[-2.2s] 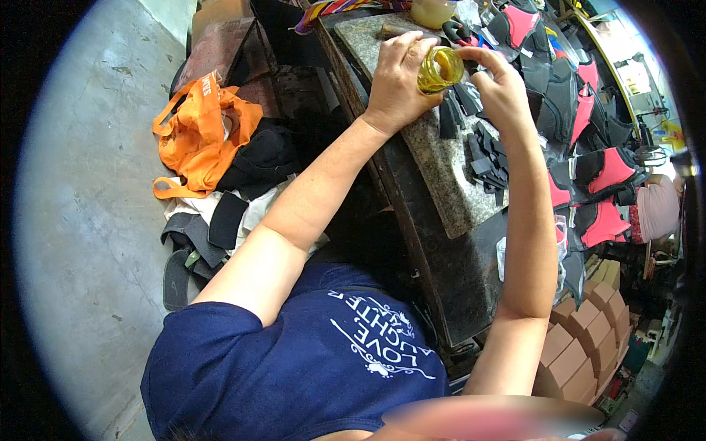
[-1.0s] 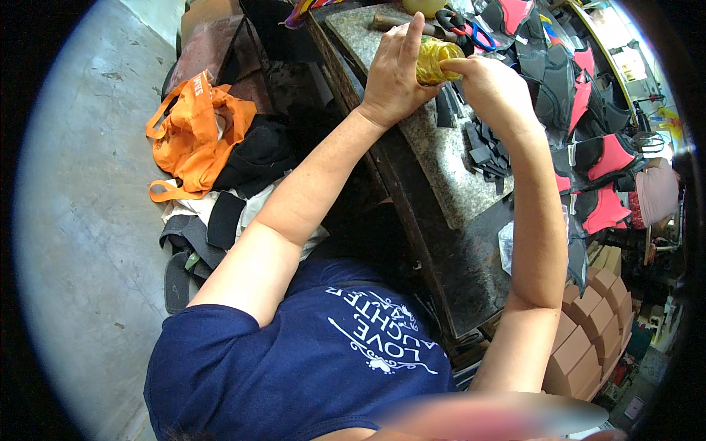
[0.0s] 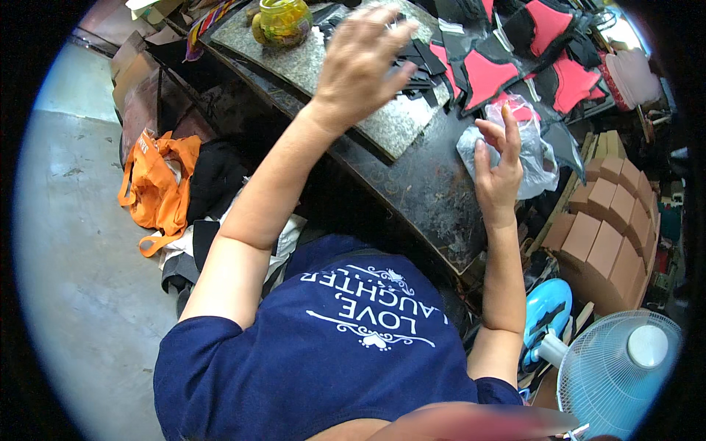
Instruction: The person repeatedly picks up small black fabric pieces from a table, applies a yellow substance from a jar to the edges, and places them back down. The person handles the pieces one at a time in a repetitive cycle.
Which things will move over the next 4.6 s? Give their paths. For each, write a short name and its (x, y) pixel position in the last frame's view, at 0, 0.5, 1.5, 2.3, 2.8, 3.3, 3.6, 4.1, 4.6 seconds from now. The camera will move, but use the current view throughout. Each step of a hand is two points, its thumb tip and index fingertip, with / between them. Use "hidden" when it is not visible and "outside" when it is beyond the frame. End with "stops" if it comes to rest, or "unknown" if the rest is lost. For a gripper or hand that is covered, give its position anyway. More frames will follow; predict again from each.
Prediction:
small black fabric piece: hidden hidden (386, 96) (430, 121) (432, 145) (430, 148) (427, 139) (339, 58) (330, 65)
left hand: (412, 66)/(410, 19) (422, 109)/(433, 87) (385, 94)/(393, 77) (431, 118)/(428, 109) (434, 128)/(433, 121) (430, 122)/(434, 118) (423, 118)/(426, 115) (334, 54)/(322, 40) (407, 98)/(409, 81)
right hand: (479, 142)/(500, 105) (474, 141)/(499, 109) (468, 126)/(500, 84) (450, 139)/(478, 90) (455, 145)/(442, 112) (455, 150)/(442, 124) (456, 162)/(439, 144) (473, 160)/(456, 131) (449, 82)/(452, 34)

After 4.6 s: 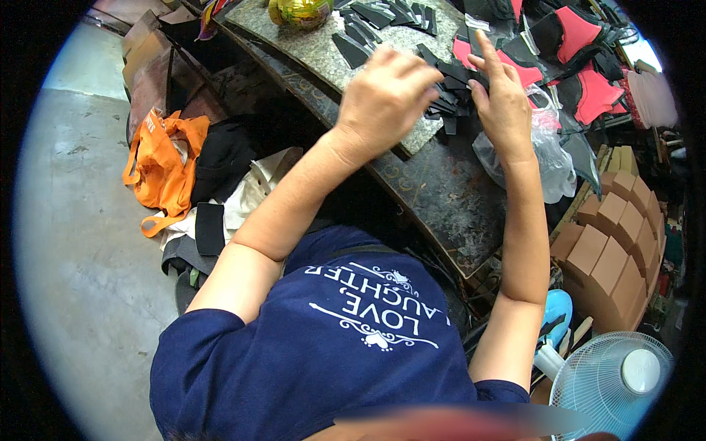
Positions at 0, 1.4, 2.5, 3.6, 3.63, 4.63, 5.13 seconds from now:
small black fabric piece: hidden (450, 144) (425, 121) (341, 60) stops
left hand: (429, 92)/(433, 74) (449, 126)/(452, 118) (425, 107)/(425, 100) (326, 27)/(285, 2) (326, 27)/(285, 2) (407, 95)/(415, 72) (432, 106)/(435, 77)
right hand: (473, 79)/(480, 30) (484, 144)/(463, 109) (476, 178)/(455, 159) outside outside (477, 86)/(470, 36) (495, 107)/(510, 56)

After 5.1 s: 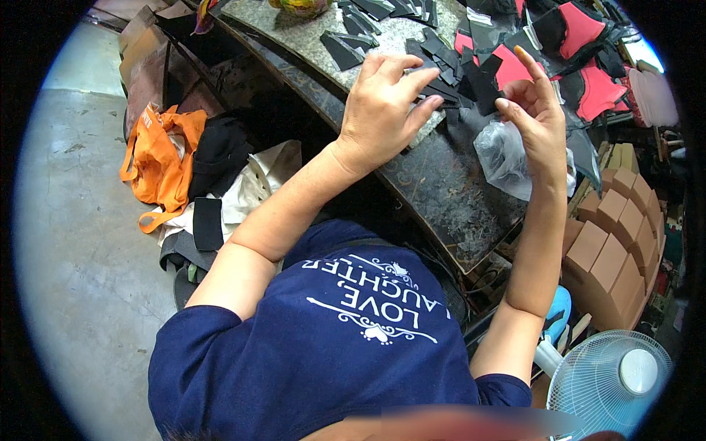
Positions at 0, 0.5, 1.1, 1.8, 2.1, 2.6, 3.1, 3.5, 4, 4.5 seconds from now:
small black fabric piece: hidden (415, 74) (443, 119) (437, 119) (439, 126) (439, 131) (428, 108) (340, 60) (347, 52) (347, 52)
left hand: (432, 99)/(435, 70) (412, 85)/(416, 73) (435, 116)/(432, 93) (430, 117)/(433, 107) (433, 119)/(438, 110) (435, 120)/(439, 110) (423, 107)/(426, 101) (345, 71)/(317, 40) (356, 68)/(341, 44) (348, 53)/(331, 45)
right hand: (496, 101)/(512, 50) (477, 115)/(500, 68) (455, 116)/(484, 62) (471, 127)/(462, 96) (465, 127)/(455, 99) (466, 130)/(452, 106) (464, 162)/(443, 146) (480, 119)/(451, 86) outside outside

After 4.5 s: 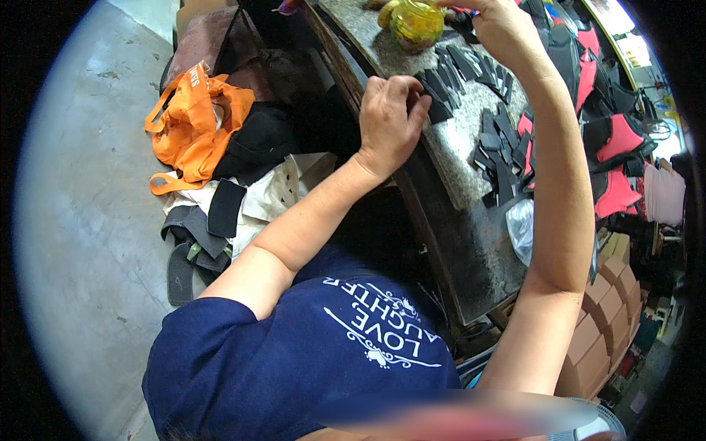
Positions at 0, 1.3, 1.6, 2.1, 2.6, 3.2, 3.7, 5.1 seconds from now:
small black fabric piece: hidden (487, 202) (485, 209) (485, 198) (462, 150) (442, 115) stops
left hand: (430, 98)/(418, 85) (489, 192)/(488, 179) (492, 197)/(491, 190) (488, 174)/(490, 176) (457, 143)/(457, 129) (431, 109)/(425, 67) (425, 102)/(424, 69) outside
right hand: (468, 14)/(444, 4) (503, 204)/(508, 174) (512, 203)/(510, 179) (502, 219)/(496, 199) (499, 222)/(488, 202) (479, 22)/(445, 3) (467, 5)/outside (496, 178)/(528, 162)

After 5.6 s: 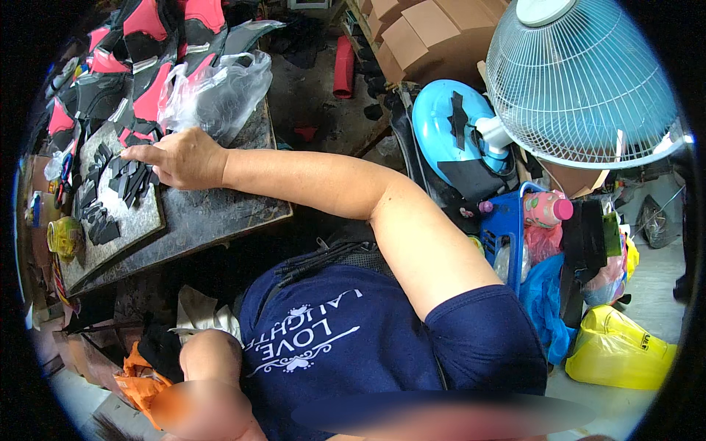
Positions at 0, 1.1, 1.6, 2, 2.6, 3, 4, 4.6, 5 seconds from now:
small black fabric piece: hidden hidden hidden (142, 160) (154, 173) (163, 201) (155, 201) (115, 239) (113, 233)
left hand: outside (174, 149)/(150, 138) (146, 161)/(134, 153) (153, 164)/(137, 151) (159, 175)/(157, 161) (166, 196)/(171, 180) (155, 195)/(162, 180) (129, 226)/(104, 234) (125, 220)/(104, 229)
right hand: (156, 169)/(126, 153) (172, 115)/(159, 66) (157, 140)/(130, 94) (166, 145)/(139, 98) (170, 159)/(153, 110) (188, 164)/(158, 163) (211, 172)/(178, 192) (151, 176)/(116, 149) (64, 187)/(57, 202)

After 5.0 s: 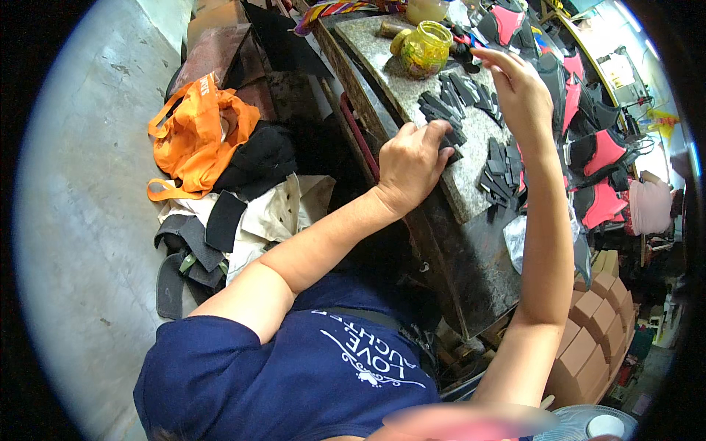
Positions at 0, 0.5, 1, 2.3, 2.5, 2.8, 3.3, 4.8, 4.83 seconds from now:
small black fabric piece: hidden hidden hidden hidden hidden hidden (497, 216) (494, 260) (494, 261)
left hand: (448, 149)/(448, 126) (446, 161)/(446, 152) (450, 149)/(449, 143) (497, 224)/(510, 206) (489, 215)/(494, 202) (484, 222)/(496, 206) (490, 222)/(497, 207) (500, 258)/(501, 240) (500, 258)/(501, 241)
right hand: (492, 68)/(475, 51) (466, 38)/(447, 32) (547, 140)/(538, 112) (529, 222)/(568, 197) (515, 229)/(555, 204) (505, 236)/(550, 201) (512, 248)/(558, 211) (511, 264)/(517, 247) (512, 263)/(518, 246)

